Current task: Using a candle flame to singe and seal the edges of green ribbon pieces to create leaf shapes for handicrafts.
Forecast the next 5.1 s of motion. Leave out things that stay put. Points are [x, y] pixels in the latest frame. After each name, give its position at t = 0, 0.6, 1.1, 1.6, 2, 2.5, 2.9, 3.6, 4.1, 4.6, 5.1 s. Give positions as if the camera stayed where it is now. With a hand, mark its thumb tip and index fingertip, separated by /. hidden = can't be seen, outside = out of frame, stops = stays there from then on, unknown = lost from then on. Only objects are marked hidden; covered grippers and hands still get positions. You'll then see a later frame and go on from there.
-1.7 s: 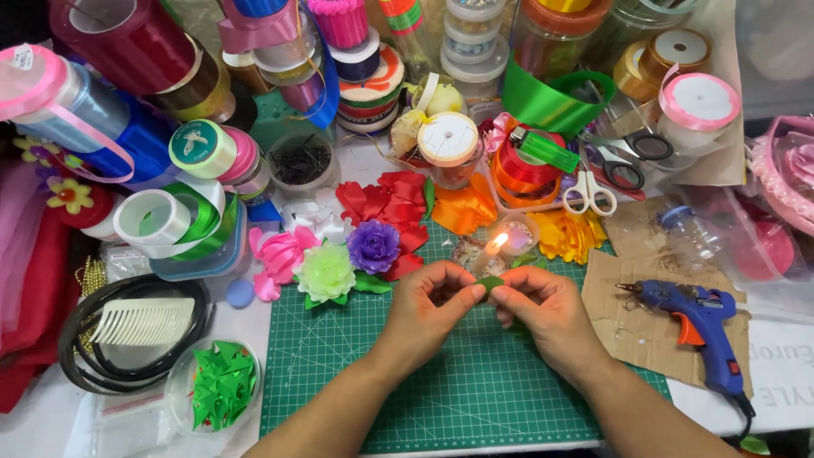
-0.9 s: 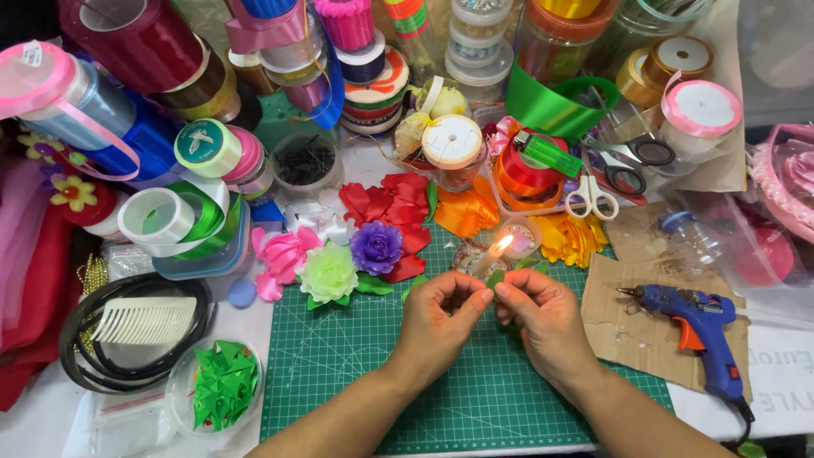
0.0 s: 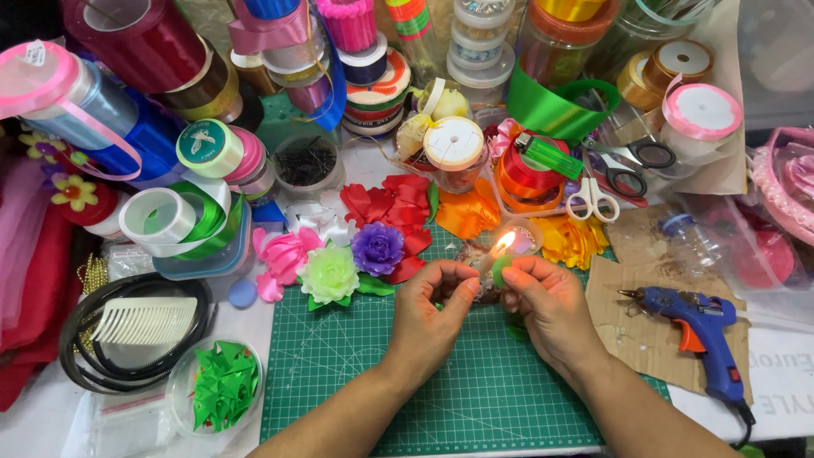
green ribbon leaf piece: [501, 271] [504, 264] [511, 257] [518, 243] [520, 236] [518, 244] [511, 256] [488, 321] [496, 290] [527, 259] [524, 238]
left hand: [474, 282]/[476, 278] [473, 280]/[475, 279] [473, 281]/[475, 278] [473, 281]/[476, 279] [474, 282]/[477, 278] [473, 282]/[477, 278] [474, 281]/[476, 277] [486, 306]/[490, 289] [487, 305]/[488, 285] [474, 281]/[472, 270] [471, 280]/[471, 268]
right hand: [508, 271]/[503, 275] [511, 266]/[508, 272] [516, 258]/[517, 266] [522, 248]/[519, 252] [522, 244]/[521, 252] [520, 250]/[521, 255] [517, 260]/[518, 267] [487, 316]/[490, 323] [499, 304]/[493, 298] [533, 263]/[535, 268] [525, 245]/[526, 252]

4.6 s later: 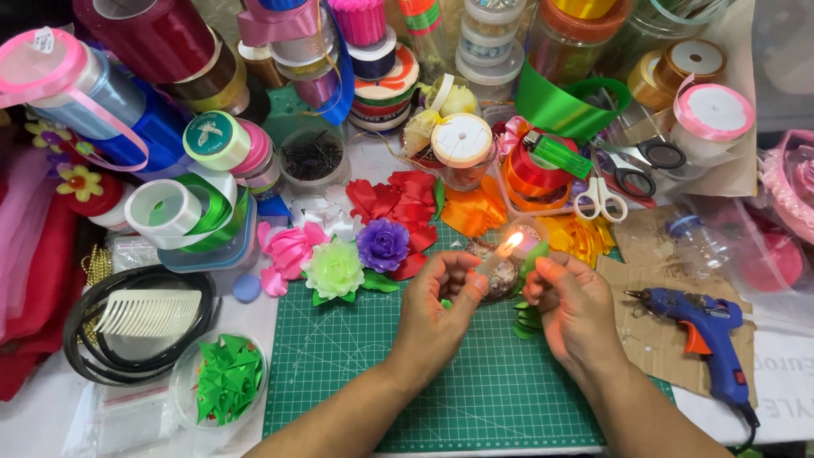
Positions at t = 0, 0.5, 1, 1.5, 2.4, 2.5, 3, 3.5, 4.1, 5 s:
green ribbon leaf piece: [534, 258] [532, 237] [528, 237] [524, 245] [509, 264] [508, 266] [502, 275] [523, 258] [510, 263] [504, 287]
left hand: [482, 278]/[480, 268] [479, 278]/[479, 266] [478, 277]/[479, 267] [479, 276]/[480, 266] [478, 276]/[479, 266] [478, 275]/[479, 266] [493, 290]/[491, 295] [490, 287]/[490, 281] [489, 286]/[490, 279] [492, 292]/[490, 299]
right hand: [540, 262]/[542, 267] [533, 244]/[534, 251] [528, 247]/[529, 253] [526, 252]/[526, 256] [514, 270]/[515, 277] [512, 270]/[513, 278] [508, 286]/[509, 284] [528, 261]/[530, 267] [517, 265]/[515, 272] [506, 295]/[503, 278]

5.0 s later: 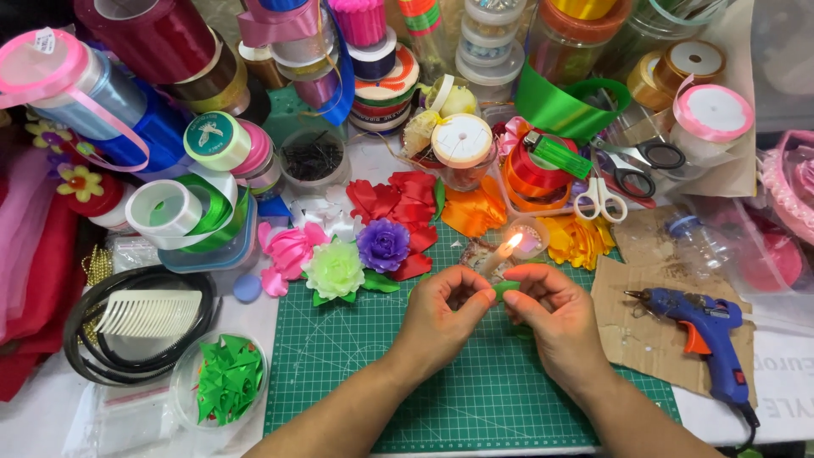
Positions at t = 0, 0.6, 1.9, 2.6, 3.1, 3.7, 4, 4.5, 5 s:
left hand: [493, 292]/[491, 299] [492, 286]/[483, 275] [502, 297]/[501, 282] [501, 295]/[498, 296] [494, 291]/[495, 293] [494, 294]/[490, 291] [495, 290]/[483, 268] stops
right hand: [507, 295]/[504, 278] [493, 309]/[498, 285] [506, 298]/[504, 286] [505, 299]/[501, 292] [508, 298]/[505, 286] [505, 297]/[500, 297] [504, 300]/[499, 292] [510, 292]/[505, 291] [498, 302]/[502, 314]

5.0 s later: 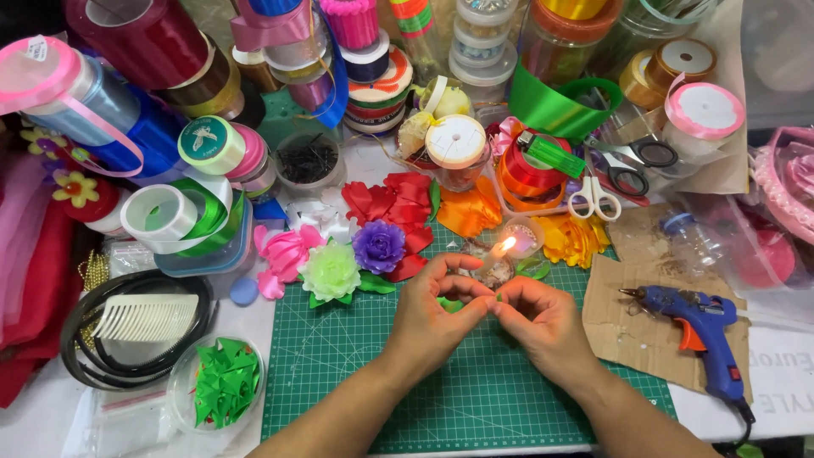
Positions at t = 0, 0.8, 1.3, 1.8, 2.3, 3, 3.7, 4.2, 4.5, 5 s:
green ribbon leaf piece: [497, 299] [498, 290] [499, 288] [531, 235] [524, 235] [516, 245] [507, 260] [509, 256] [512, 247] [534, 241]
left hand: [492, 299]/[482, 269] [495, 299]/[475, 258] [492, 298]/[472, 254] [477, 285]/[438, 230] [471, 281]/[438, 229] [474, 283]/[438, 228] [474, 283]/[438, 228] [473, 282]/[439, 229] [474, 283]/[438, 228] [471, 280]/[464, 259]
right hand: [492, 302]/[496, 314] [503, 297]/[500, 300] [501, 296]/[500, 301] [529, 244]/[527, 251] [523, 242]/[522, 252] [516, 250]/[518, 264] [510, 262]/[510, 276] [511, 265]/[512, 278] [516, 253]/[517, 266] [533, 249]/[536, 264]

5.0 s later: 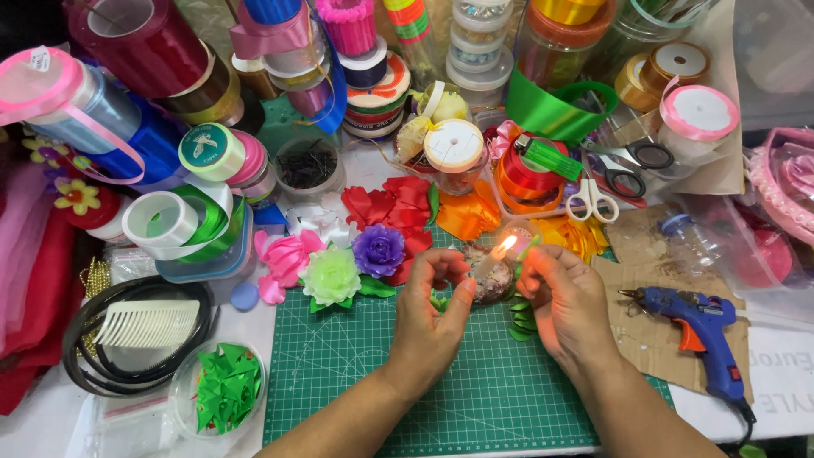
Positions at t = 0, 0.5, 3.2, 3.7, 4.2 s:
left hand: [470, 282]/[463, 261] [499, 305]/[489, 296] unknown
right hand: [532, 251]/[535, 266] [498, 305]/[503, 311] [516, 294]/[513, 280] [461, 352]/[443, 337] [413, 348]/[420, 335]

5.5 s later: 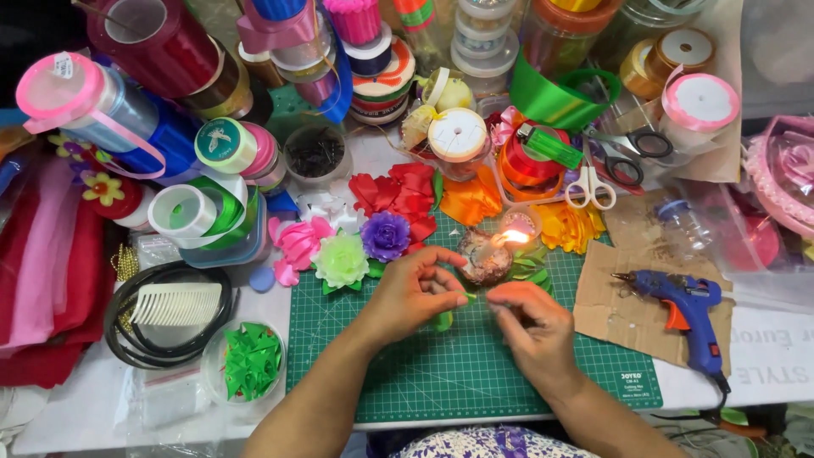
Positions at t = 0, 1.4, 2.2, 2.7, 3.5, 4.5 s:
green ribbon leaf piece: [469, 296] [531, 235] [527, 238] [526, 238] [519, 245] [505, 255]
left hand: [467, 301]/[466, 270] [445, 254]/[435, 229] stops
right hand: [489, 308]/[487, 294] [532, 243]/[534, 251] [527, 245]/[527, 259] [527, 245]/[528, 256] [522, 252]/[522, 266] [506, 260]/[507, 267]

